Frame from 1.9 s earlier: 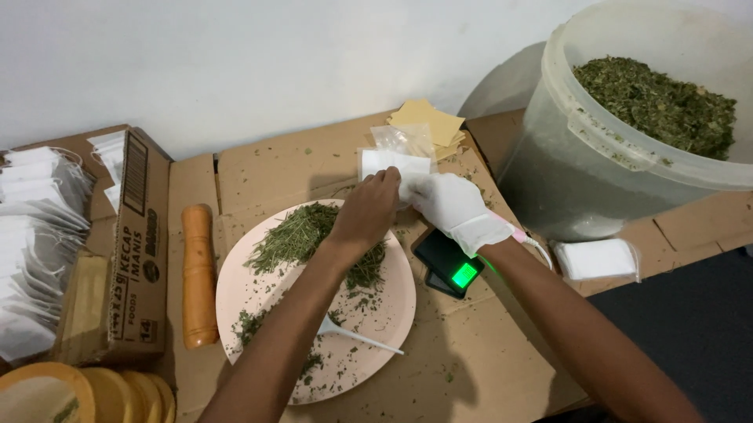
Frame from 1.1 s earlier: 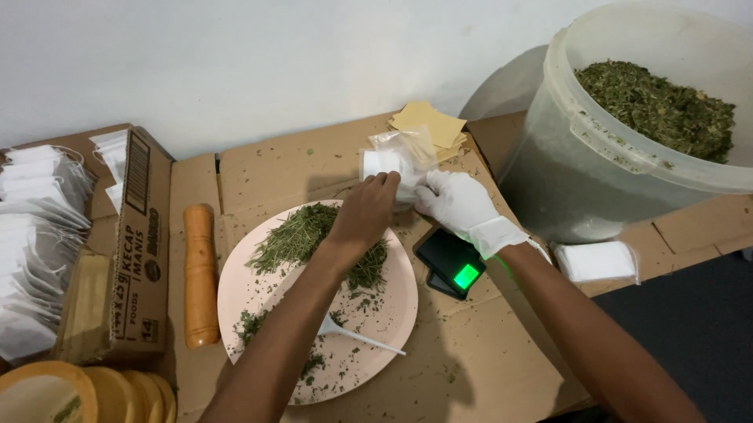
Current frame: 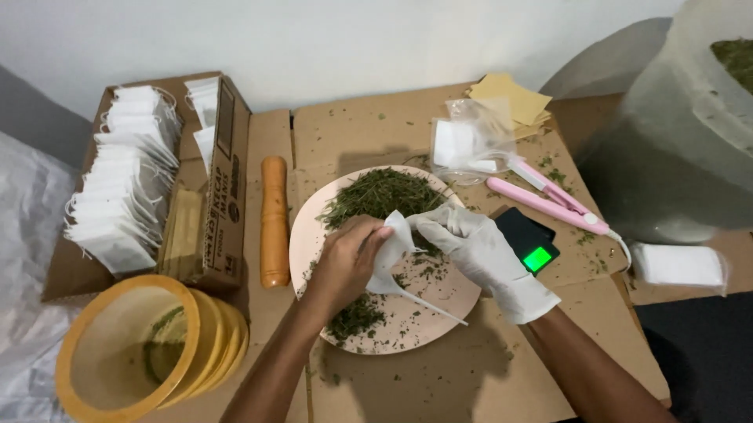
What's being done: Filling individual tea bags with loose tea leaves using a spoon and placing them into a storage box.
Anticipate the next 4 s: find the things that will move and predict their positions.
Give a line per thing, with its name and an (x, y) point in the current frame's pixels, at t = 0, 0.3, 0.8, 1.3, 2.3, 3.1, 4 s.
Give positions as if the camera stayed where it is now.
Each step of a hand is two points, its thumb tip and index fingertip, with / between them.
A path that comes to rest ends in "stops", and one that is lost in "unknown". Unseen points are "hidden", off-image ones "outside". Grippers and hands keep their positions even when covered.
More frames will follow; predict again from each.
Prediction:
white drawstring tea bag: (397, 237) (399, 244) (401, 256) (399, 257) (405, 261) (414, 270) (365, 235)
left hand: (387, 230)/(390, 236) (393, 240)/(395, 250) (417, 264)/(409, 240) (411, 253)/(408, 247) (406, 253)/(412, 248) (411, 262)/(424, 250) (384, 245)/(375, 212)
right hand: (417, 224)/(410, 216) (412, 241)/(408, 229) (417, 253)/(412, 240) (415, 246)/(407, 248) (399, 266)/(390, 257) (398, 281)/(396, 282) (415, 272)/(416, 253)

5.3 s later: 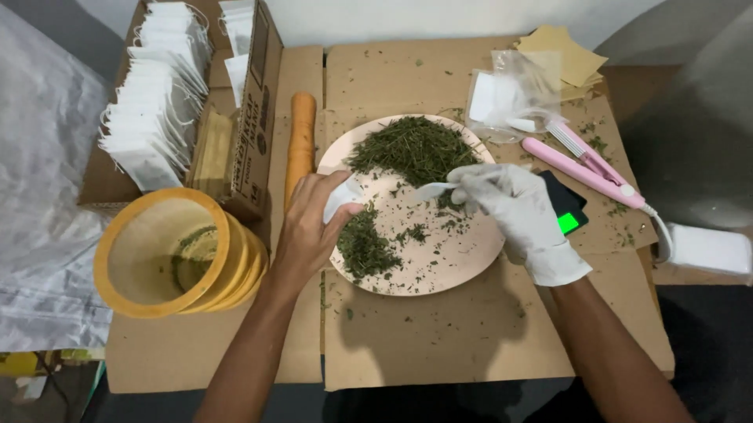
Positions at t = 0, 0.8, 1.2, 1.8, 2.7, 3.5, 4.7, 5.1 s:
white drawstring tea bag: (342, 199) (346, 200) (346, 204) (349, 207) (351, 200) (357, 205) (355, 204) (347, 198)
white plastic spoon: (449, 186) (463, 201) (463, 199) (446, 195) (416, 212) (437, 178) (400, 138) (399, 171)
left hand: (362, 206)/(352, 174) (364, 208)/(356, 178) (366, 211)/(358, 179) (368, 217)/(360, 183) (370, 212)/(360, 177) (381, 227)/(365, 176) (373, 222)/(360, 179) (367, 213)/(350, 175)
right hand: (457, 176)/(450, 169) (447, 183)/(448, 190) (453, 187)/(451, 193) (431, 195)/(438, 206) (416, 211)/(420, 213) (450, 169)/(447, 178) (426, 149)/(425, 157) (413, 176)/(412, 180)

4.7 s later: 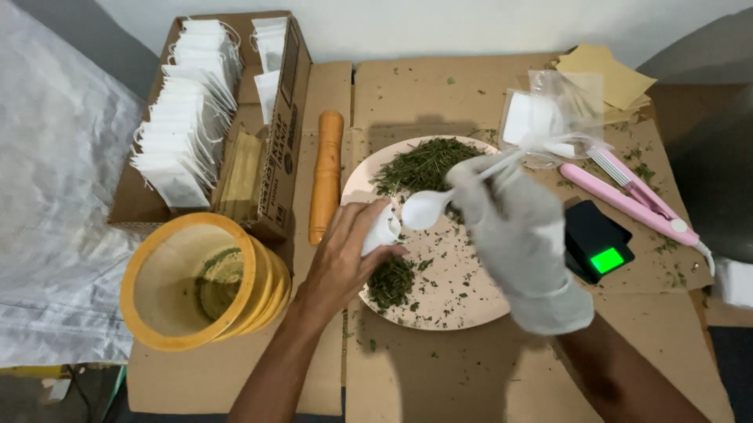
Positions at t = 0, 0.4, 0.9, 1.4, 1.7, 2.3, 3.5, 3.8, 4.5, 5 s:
white plastic spoon: (453, 193) (439, 210) (430, 216) (438, 218) (440, 219) (445, 218) (430, 218) (469, 189) (441, 226) (452, 226)
left hand: (400, 248)/(388, 203) (394, 239)/(377, 199) (396, 238)/(372, 190) (395, 238)/(372, 192) (394, 231)/(374, 189) (387, 233)/(373, 194) (389, 244)/(378, 199) (391, 234)/(372, 192) (392, 233)/(374, 193) (396, 238)/(378, 194)
right hand: (462, 179)/(460, 187) (443, 203)/(442, 205) (430, 208)/(427, 213) (438, 208)/(435, 211) (442, 210)/(438, 216) (446, 208)/(442, 207) (408, 218)/(424, 204) (474, 181)/(472, 190) (444, 220)/(440, 229) (456, 212)/(451, 217)

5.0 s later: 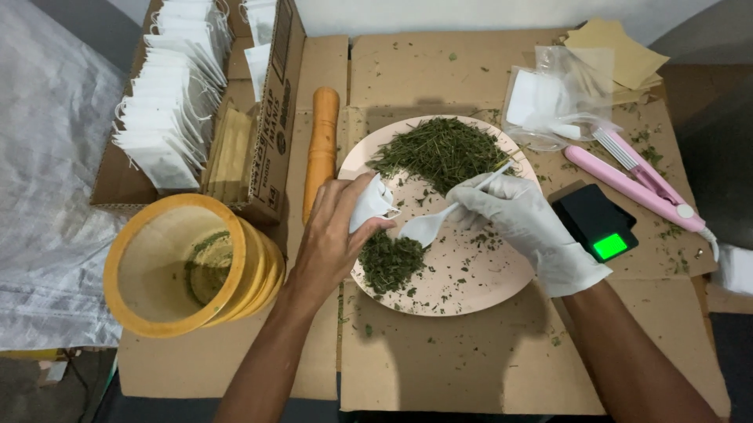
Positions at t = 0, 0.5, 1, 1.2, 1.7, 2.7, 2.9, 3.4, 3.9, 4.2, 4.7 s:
white drawstring tea bag: (372, 203) (385, 219) (411, 251) (411, 251) (406, 248) (391, 216) (388, 219) (372, 209) stops
white plastic spoon: (451, 209) (458, 192) (470, 182) (474, 179) (474, 180) (430, 203) (440, 203) (478, 192) (467, 191) (466, 188) (483, 186)
left hand: (392, 221)/(374, 175) (392, 232)/(392, 194) (423, 268)/(426, 232) (421, 268)/(425, 235) (416, 266)/(422, 233) (401, 244)/(386, 196) (399, 242)/(385, 196) (385, 223)/(373, 186) stops
right hand: (455, 194)/(450, 199) (469, 176)/(464, 184) (481, 170)/(473, 174) (486, 168)/(477, 172) (487, 164)/(478, 168) (435, 217)/(439, 193) (447, 207)/(458, 208) (484, 177)/(481, 182) (469, 177)/(464, 185) (472, 176)/(466, 180) (490, 170)/(481, 174)

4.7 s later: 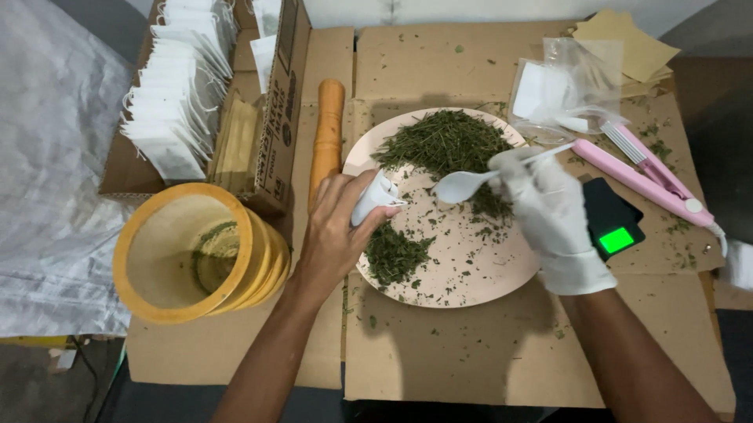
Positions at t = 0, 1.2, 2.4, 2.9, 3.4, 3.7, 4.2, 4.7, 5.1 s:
white plastic spoon: (489, 175) (472, 193) (459, 173) (460, 175) (456, 175) (463, 194) (437, 208) (447, 196) (450, 191)
left hand: (393, 211)/(376, 175) (397, 219)/(382, 177) (395, 222)/(382, 178) (396, 222)/(383, 178) (381, 203)/(362, 171) (379, 203)/(360, 171) (383, 205)/(367, 171) (387, 205)/(368, 170) (390, 209)/(375, 172)
right hand: (497, 159)/(488, 164) (484, 168)/(472, 183) (466, 171)/(465, 162) (470, 172)/(467, 167) (462, 171)/(453, 172) (467, 175)/(461, 192) (440, 191)/(435, 203) (457, 176)/(451, 184) (462, 172)/(456, 179)

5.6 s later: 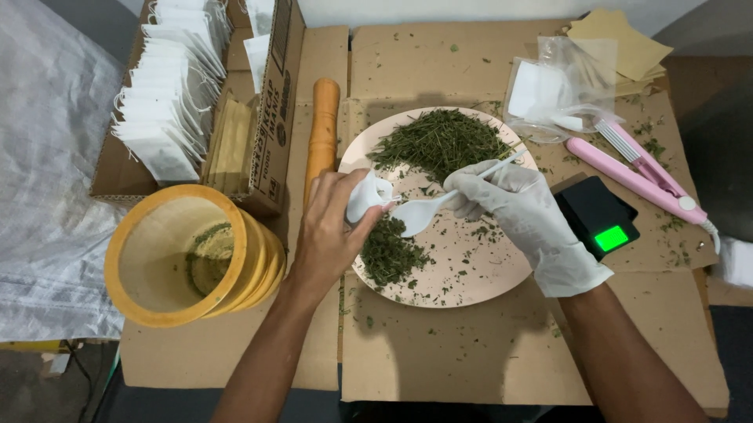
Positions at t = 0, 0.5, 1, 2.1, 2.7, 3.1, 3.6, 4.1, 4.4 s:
white plastic spoon: (446, 197) (456, 182) (474, 168) (474, 211) (449, 201) (436, 197) (430, 206) (456, 185) (441, 204)
left hand: (380, 205)/(368, 170) (393, 222)/(380, 181) (387, 217)/(374, 178) (371, 200)/(361, 162) (376, 200)/(362, 159) stops
right hand: (454, 177)/(450, 183) (465, 167)/(461, 174) (487, 152)/(478, 155) (473, 184)/(469, 210) (453, 184)/(447, 195) (445, 185)/(433, 190) (428, 192)/(425, 209) (457, 170)/(451, 195) (446, 194)/(441, 205)

